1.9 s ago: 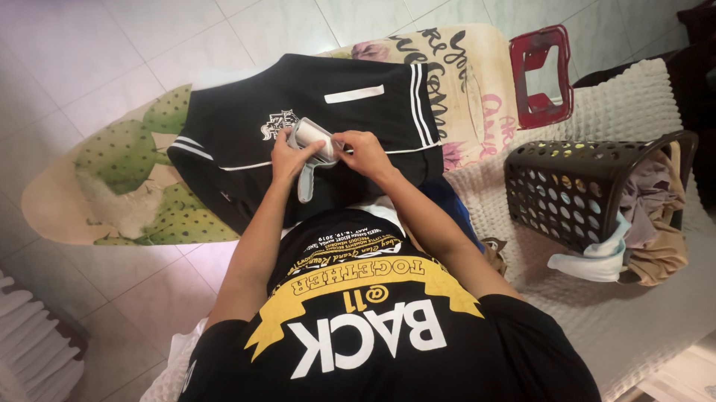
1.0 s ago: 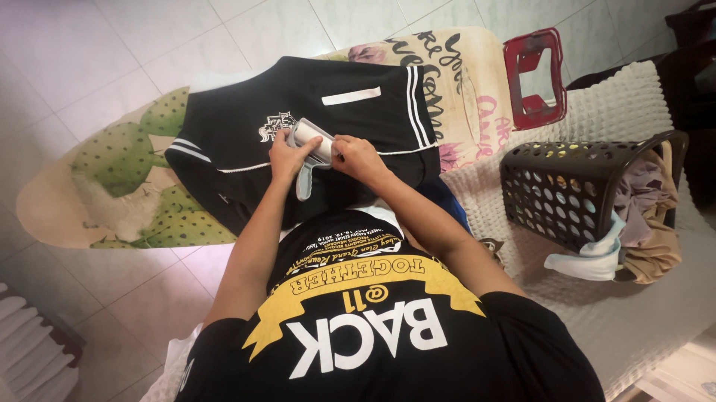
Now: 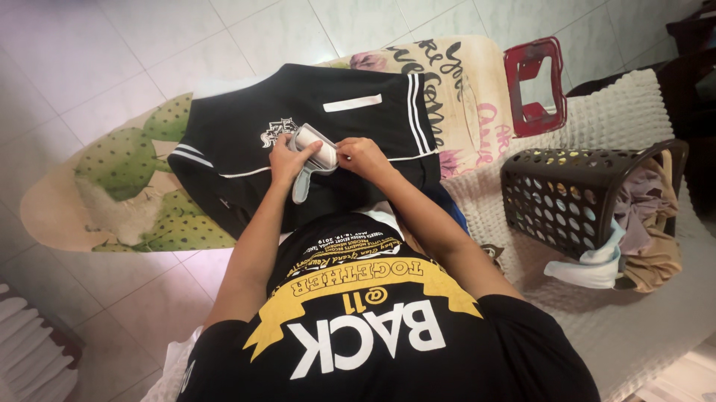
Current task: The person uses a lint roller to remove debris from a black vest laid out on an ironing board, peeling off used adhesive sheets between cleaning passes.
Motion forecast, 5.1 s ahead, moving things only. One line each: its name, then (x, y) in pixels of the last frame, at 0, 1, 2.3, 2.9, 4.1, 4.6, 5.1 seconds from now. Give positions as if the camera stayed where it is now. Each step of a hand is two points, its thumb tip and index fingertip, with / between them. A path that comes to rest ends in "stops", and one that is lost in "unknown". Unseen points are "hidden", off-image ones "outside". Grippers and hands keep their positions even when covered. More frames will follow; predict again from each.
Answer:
white lint roller cover: (319, 137) (319, 137) (318, 138) (322, 138) (337, 149) (339, 141) (378, 121)
left hand: (319, 143)/(298, 142) (320, 147)/(297, 141) (318, 150)/(298, 139) (321, 156)/(298, 135) (336, 159)/(319, 131) (333, 156)/(315, 129) (299, 149)/(288, 129)
right hand: (339, 158)/(339, 155) (339, 161)/(336, 154) (337, 161)/(338, 157) (350, 145)/(351, 142) (337, 150)/(329, 148) (340, 140)/(332, 142) (374, 136)/(392, 100)

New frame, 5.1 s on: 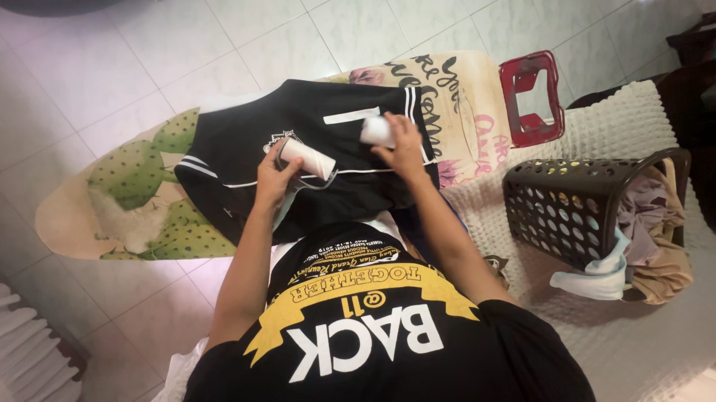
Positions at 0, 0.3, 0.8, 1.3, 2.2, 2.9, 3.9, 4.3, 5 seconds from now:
lint roller with gray handle: (307, 161) (308, 157) (312, 166) (309, 166) (310, 151) (310, 150) (366, 161) (444, 195) (453, 219)
white lint roller cover: (378, 131) (383, 135) (383, 135) (383, 135) (383, 135) (383, 135) (413, 173) (478, 235) (457, 236)
white adhesive sheet: hidden hidden (341, 148) (411, 149) (390, 242) (420, 142) (421, 199) (473, 244) (472, 245)
left hand: (301, 158)/(291, 140) (305, 154)/(291, 139) (278, 147)/(292, 139) (270, 144)/(293, 140) (274, 135)/(290, 136) (275, 131)/(293, 133) (342, 130)/(364, 137) (437, 160)/(446, 173) (454, 190)/(451, 202)
right hand: (374, 146)/(391, 110) (335, 173)/(341, 151) (375, 131)/(375, 130) (455, 109)/(447, 108) (369, 222)/(360, 229) (418, 132)/(419, 125) (410, 195)/(412, 195) (467, 236)/(471, 242) (463, 233)/(462, 232)

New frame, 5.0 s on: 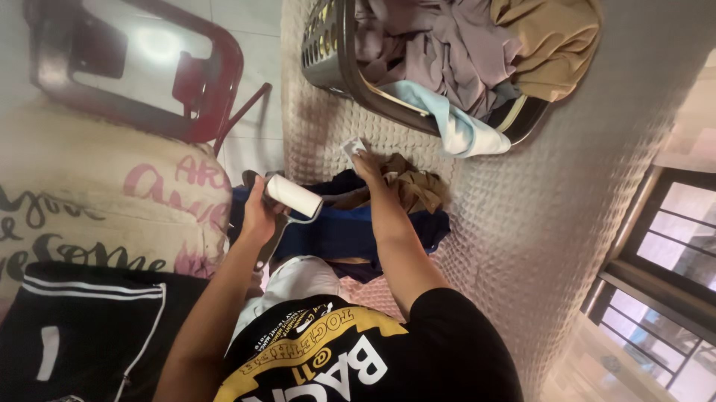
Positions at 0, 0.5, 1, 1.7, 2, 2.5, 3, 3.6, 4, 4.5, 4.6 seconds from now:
lint roller with gray handle: (293, 198) (296, 194) (273, 191) (165, 241) (135, 284) (144, 313) (87, 335) (114, 330) (59, 391) (140, 364) (139, 369)
white lint roller cover: (354, 148) (359, 154) (366, 148) (375, 140) (375, 140) (375, 140) hidden hidden hidden hidden hidden
left hand: (256, 179)/(275, 182) (260, 174)/(280, 181) (223, 178)/(247, 170) (162, 291)/(164, 272) (188, 318)/(170, 315) (204, 316)/(187, 311) (233, 293)/(197, 272) (233, 296)/(191, 279) (233, 295)/(194, 276) (241, 292)/(232, 260) (237, 298)/(229, 265)
right hand: (348, 149)/(350, 143) (361, 146)/(367, 130) (333, 146)/(330, 140) (214, 270)/(199, 261) (179, 296)/(178, 300) (174, 319)/(160, 300) (113, 331)/(91, 322) (129, 330)/(111, 318) (78, 381)/(64, 365) (151, 360)/(137, 353) (146, 365)/(132, 357)

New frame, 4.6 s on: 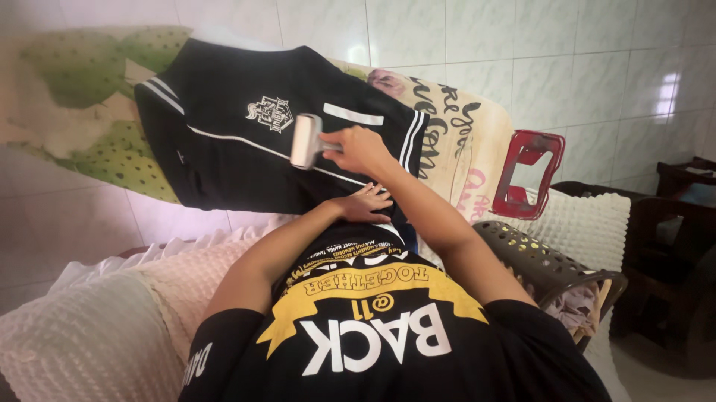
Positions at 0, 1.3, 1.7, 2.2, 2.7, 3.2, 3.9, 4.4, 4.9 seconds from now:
lint roller with gray handle: (305, 142) (369, 156) (423, 159) (279, 100) (312, 107) (235, 24) (225, 28) (309, 70) (224, 29)
black vest with white trim: (277, 135) (282, 134) (270, 132) (292, 121) (302, 120) stops
left hand: (387, 223)/(391, 202) (336, 167)/(336, 162) (312, 172)/(305, 167) (184, 81)/(162, 82) (190, 72)/(173, 78) (211, 97)/(187, 79) (201, 96)/(186, 103) (198, 35)/(191, 31) (190, 23)/(197, 30)
right hand: (326, 155)/(322, 136) (388, 176)/(385, 154) (450, 175)/(449, 159) (299, 120)/(298, 100) (331, 121)/(331, 104) (258, 43)/(259, 21) (251, 52)/(249, 26) (332, 89)/(329, 67) (247, 55)/(246, 29)

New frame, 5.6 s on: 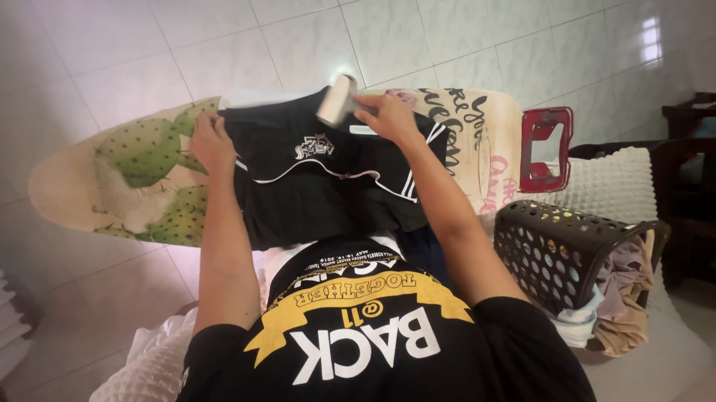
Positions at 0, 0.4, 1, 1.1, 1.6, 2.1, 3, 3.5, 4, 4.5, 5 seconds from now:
lint roller with gray handle: (337, 100) (434, 150) (339, 155) (374, 160) (267, 155) (358, 165) (465, 180) (440, 205) (426, 133) (445, 90) (436, 61)
black vest with white trim: (330, 170) (326, 169) (323, 170) (323, 170) (322, 168) (320, 170) (328, 171) (306, 164) (314, 157) (319, 152) (320, 143)
left hand: (219, 118)/(215, 119) (219, 121)/(211, 121) (210, 140)/(199, 134) (209, 141)/(197, 135) (207, 152)/(196, 143) (205, 152)/(195, 144) (211, 148)/(198, 142) (210, 179)/(189, 184) (223, 188)/(205, 189) (213, 130)/(197, 123) (210, 109)/(174, 94)
right hand: (359, 116)/(360, 99) (454, 160)/(451, 146) (363, 172)/(358, 153) (399, 174)/(394, 157) (291, 170)/(282, 150) (384, 176)/(376, 159) (484, 197)/(487, 183) (470, 221)/(461, 201) (424, 163)/(435, 157) (438, 137)/(442, 136) (432, 97)/(443, 90)

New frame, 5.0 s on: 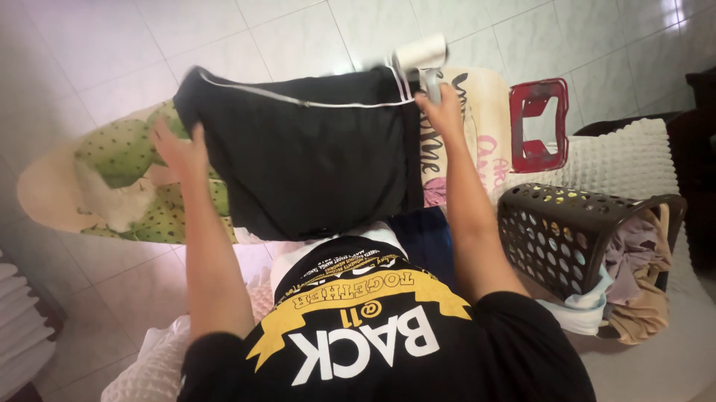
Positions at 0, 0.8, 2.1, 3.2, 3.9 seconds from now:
lint roller with gray handle: (421, 55) (439, 180) (429, 85) (433, 103) (398, 58)
black vest with white trim: (308, 151) (326, 142) (313, 144) (312, 155) (311, 143)
left hand: (196, 127)/(159, 117) (283, 239)/(294, 216) (222, 179)/(207, 173) (246, 171)/(230, 161) (227, 146)/(210, 138)
right hand: (420, 93)/(431, 85) (423, 211)/(433, 202) (412, 136)/(433, 113) (423, 148)/(439, 129) (400, 102)/(419, 98)

